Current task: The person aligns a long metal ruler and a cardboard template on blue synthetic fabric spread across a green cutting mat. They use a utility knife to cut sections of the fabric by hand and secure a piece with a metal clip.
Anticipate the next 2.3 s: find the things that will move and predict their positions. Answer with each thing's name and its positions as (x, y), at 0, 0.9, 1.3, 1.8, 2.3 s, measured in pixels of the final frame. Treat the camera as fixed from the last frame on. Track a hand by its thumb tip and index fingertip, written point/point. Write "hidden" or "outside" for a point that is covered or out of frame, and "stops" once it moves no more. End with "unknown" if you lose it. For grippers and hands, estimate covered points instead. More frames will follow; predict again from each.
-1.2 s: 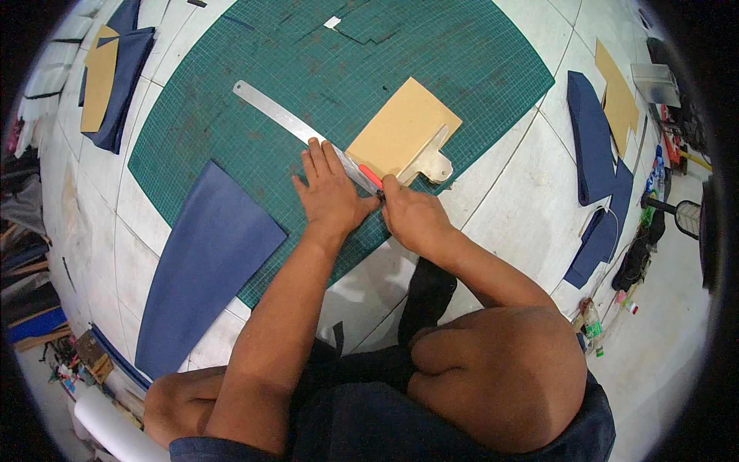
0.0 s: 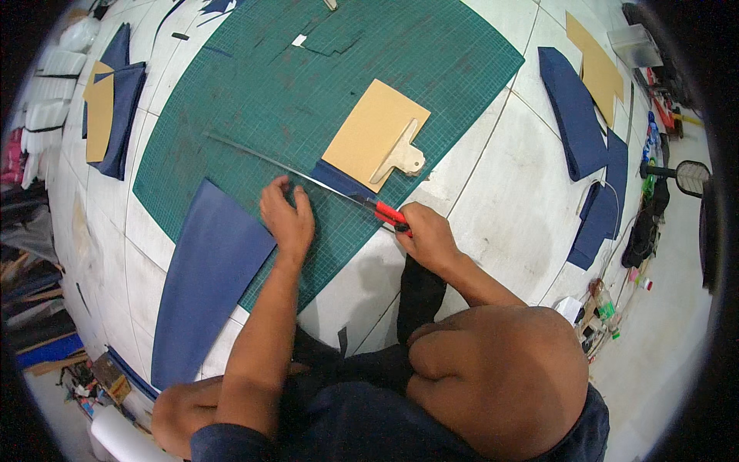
long metal ruler: (298, 173) (456, 84) (457, 83) (460, 87) (457, 76)
red utility knife: (387, 214) (511, 163) (510, 161) (516, 167) (492, 156)
left hand: (305, 188)/(282, 176) (269, 131)/(265, 129) (357, 145)/(357, 118) (225, 71)/(211, 69) (323, 208)/(325, 195)
right hand: (403, 229)/(407, 218) (494, 175)/(505, 179) (493, 174)/(508, 179) (498, 174)/(512, 177) (484, 173)/(488, 159)

